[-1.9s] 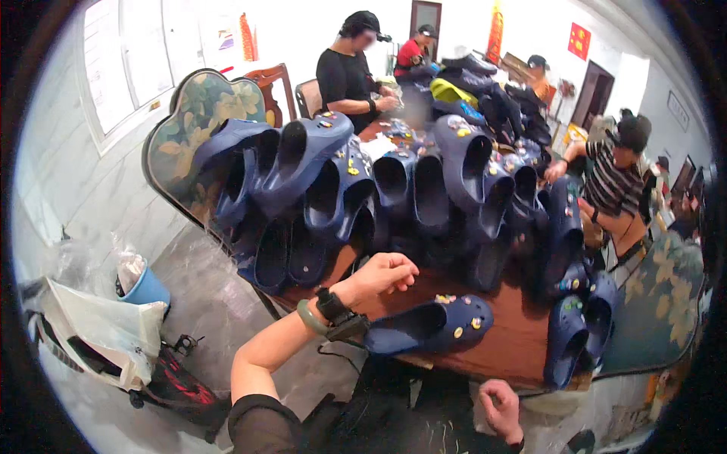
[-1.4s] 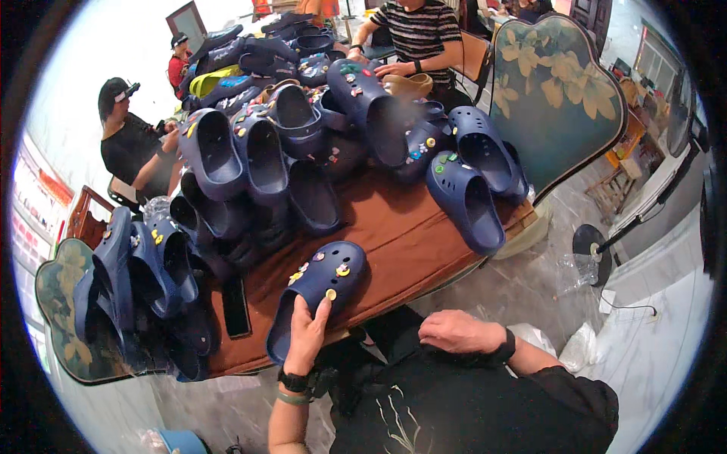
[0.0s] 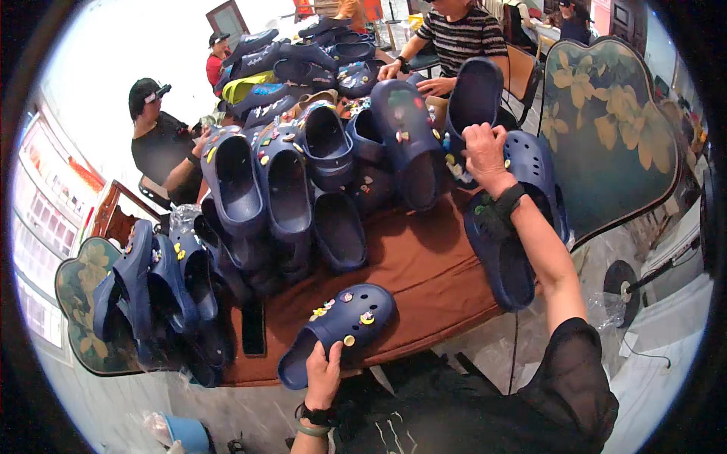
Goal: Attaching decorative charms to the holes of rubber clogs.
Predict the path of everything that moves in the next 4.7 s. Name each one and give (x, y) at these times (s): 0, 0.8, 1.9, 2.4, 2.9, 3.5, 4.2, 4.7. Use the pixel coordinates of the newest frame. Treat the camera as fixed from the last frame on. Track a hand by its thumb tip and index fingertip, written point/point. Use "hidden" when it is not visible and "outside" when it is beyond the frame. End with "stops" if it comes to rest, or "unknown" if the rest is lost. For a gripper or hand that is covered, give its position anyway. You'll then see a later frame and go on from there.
navy clog with yellow moon and round charms: (338, 333) (310, 325) stops
navy clog with white puppy and blue flower charms: (471, 113) (424, 329) stops
bunch of white, blue and yellow charms: hidden (422, 285) (422, 285) (462, 310) (439, 290) (464, 308) (453, 325) (465, 296)
left hand: (337, 344)/(336, 338) (314, 339)/(287, 327) (402, 345)/(395, 312) (399, 346)/(392, 312) (398, 347)/(395, 311) (399, 346)/(395, 311) (401, 348)/(397, 310) (396, 344)/(394, 307)
right hand: (467, 153)/(465, 139) (477, 300)/(465, 292) (445, 295)/(453, 296) (466, 293)/(459, 300) (427, 283)/(448, 276) (469, 285)/(460, 285) (444, 317)/(451, 316) (472, 270)/(473, 280)

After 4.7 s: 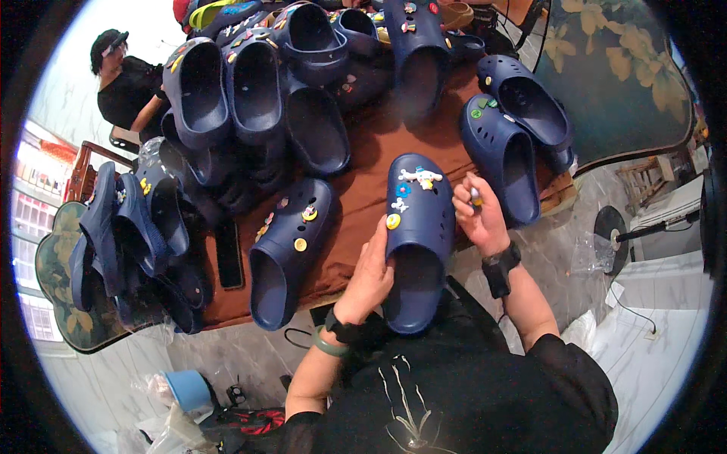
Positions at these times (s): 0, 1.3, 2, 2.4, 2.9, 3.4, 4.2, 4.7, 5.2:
navy clog with white puppy and blue flower charms: (418, 241) (402, 228) (402, 227) (406, 230) (406, 234) (410, 234) (381, 245) (367, 252) (394, 238)
bunch of white, blue and yellow charms: (475, 197) (414, 162) (445, 185) (464, 199) (413, 217) (417, 201) (303, 221) (274, 284) (374, 251)
left hand: (388, 261)/(385, 218) (377, 244)/(371, 200) (376, 241)/(367, 199) (374, 220)/(376, 212) (382, 206)/(383, 227) (320, 222)/(334, 219) (178, 203)/(183, 187) (175, 194)/(180, 186) (245, 227)/(256, 227)
right hand: (473, 177)/(474, 188) (409, 153)/(415, 150) (442, 198)/(445, 188) (449, 194)/(447, 190) (404, 203)/(409, 200) (416, 184)/(412, 180) (367, 208)/(368, 201) (364, 250)/(359, 243) (421, 226)/(419, 221)

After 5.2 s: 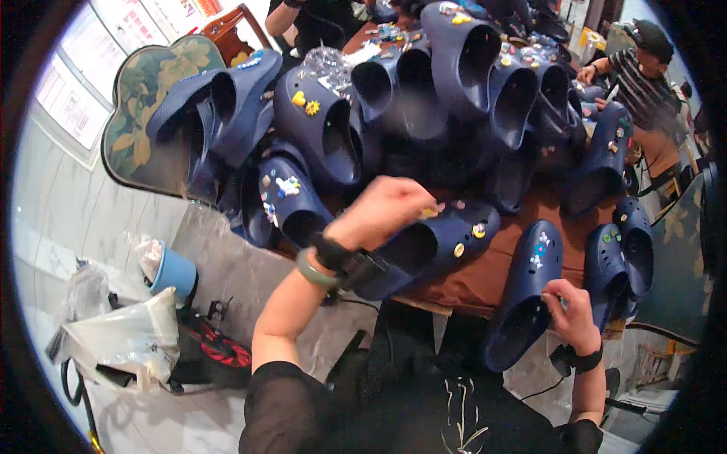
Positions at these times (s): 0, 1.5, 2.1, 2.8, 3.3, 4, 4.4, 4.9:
bunch of white, blue and yellow charms: (561, 301) (573, 303) (575, 262) (574, 247) (577, 249) (523, 270) (477, 284) (499, 321)
bunch of red, green and black charms: hidden hidden (551, 222) (557, 228) (557, 223) (556, 208) stops
left hand: (423, 201)/(428, 207) (545, 225)/(533, 229) (560, 205)/(564, 216) (557, 223)/(568, 217) (553, 220)/(561, 191) (525, 250)/(545, 264) (480, 247)/(487, 257) (523, 320)/(501, 326)
right hand: (545, 296)/(547, 292) (565, 292)/(564, 290) (569, 249)/(564, 245) (567, 233)/(564, 232) (574, 237)/(570, 234) (499, 292)/(509, 268) (506, 282)/(515, 260) (535, 259)/(527, 231)

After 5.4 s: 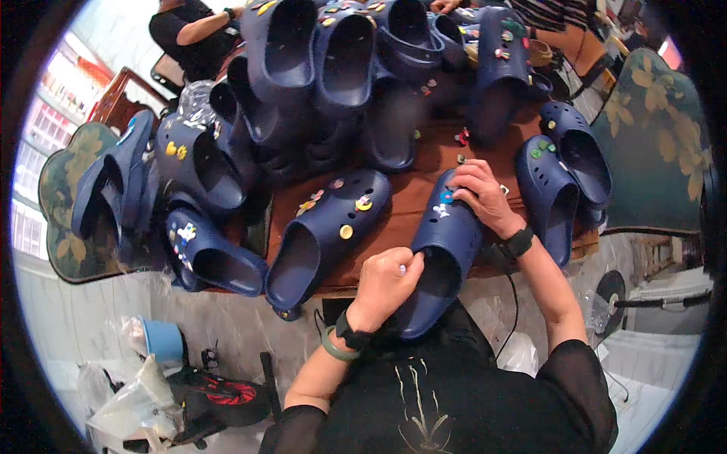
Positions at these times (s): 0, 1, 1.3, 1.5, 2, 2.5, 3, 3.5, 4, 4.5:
navy clog with white puppy and blue flower charms: (443, 252) (448, 249) (445, 251) (447, 246) (454, 236) (459, 224) (459, 224) (457, 246) (469, 203) (475, 187)
bunch of white, blue and yellow charms: (402, 269) hidden hidden hidden hidden hidden (355, 305) (335, 327) (267, 337) hidden
left hand: (419, 258)/(405, 271) (430, 254)/(419, 265) (432, 251)/(422, 262) (429, 249)/(421, 259) (438, 243)/(432, 247) (399, 255)/(415, 263) (341, 275)/(354, 272) (310, 291)/(326, 315) (244, 305)/(253, 300) (240, 264)/(241, 280)
right hand: (453, 197)/(451, 187) (443, 199)/(460, 192) (444, 203)/(447, 193) (445, 212)/(446, 203) (468, 178)/(482, 188) (383, 297)/(399, 288) (345, 326)/(341, 285) (450, 258)/(427, 234) (487, 187)/(463, 169) (316, 309)/(312, 305)

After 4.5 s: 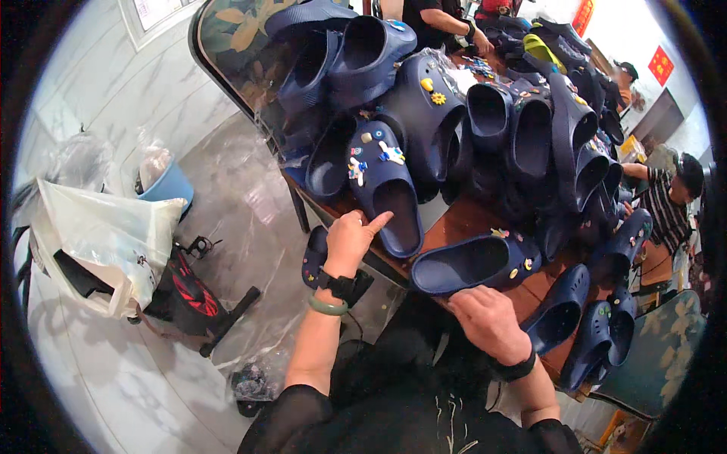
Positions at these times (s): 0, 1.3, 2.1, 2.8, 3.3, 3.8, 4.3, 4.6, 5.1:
navy clog with white bunny and square charms: (384, 187) (500, 305) (488, 302) (496, 304) (493, 303) (495, 304) (501, 301) (500, 294) (503, 295)
bunch of white, blue and yellow charms: hidden hidden hidden hidden hidden (472, 271) (489, 320) (492, 326) (498, 320)
white and blue bunny charms: (377, 160) (377, 160) (377, 160) (506, 308) (539, 284) (523, 270) (542, 267) (537, 269) (551, 270)
left hand: (385, 217)/(362, 228) (465, 293)/(461, 284) (467, 290)/(457, 284) (462, 299)/(453, 294) (475, 295)/(464, 290) (498, 278)/(472, 288) (518, 286)/(521, 310) (518, 292)/(520, 314) (525, 287)/(523, 307)
right hand: (456, 306)/(459, 302) (509, 287)/(514, 276) (540, 250)/(542, 264) (511, 305)/(523, 300) (538, 277)/(538, 276) (521, 268)/(530, 268) (524, 269)/(533, 270) (521, 272)/(530, 272) (532, 278)/(540, 275)

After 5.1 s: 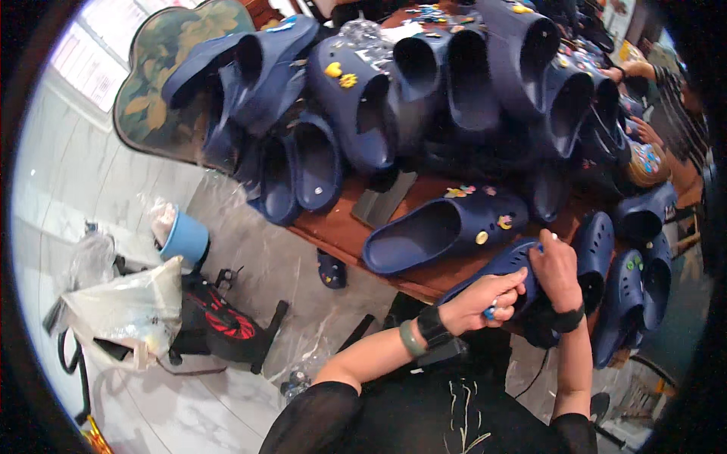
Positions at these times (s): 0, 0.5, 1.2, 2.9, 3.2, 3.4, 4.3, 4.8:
bunch of white, blue and yellow charms: (490, 311) (498, 328) (486, 351) (408, 28) hidden hidden hidden hidden
white and blue bunny charms: (553, 237) (523, 316) (494, 352) (410, 23) hidden hidden hidden hidden
left hand: (519, 267)/(519, 291) (522, 287)/(528, 305) (497, 313)/(505, 327) (403, 22)/(406, 22) (399, 1)/(416, 14) outside/(385, 4) (456, 270)/(442, 269) (449, 254)/(429, 260)
right hand: (535, 247)/(543, 243) (508, 298)/(516, 308) (489, 340)/(494, 340) (581, 346)/(593, 325) (563, 377)/(574, 366) (558, 323)/(561, 307) (518, 230)/(512, 222) (541, 237)/(531, 218)

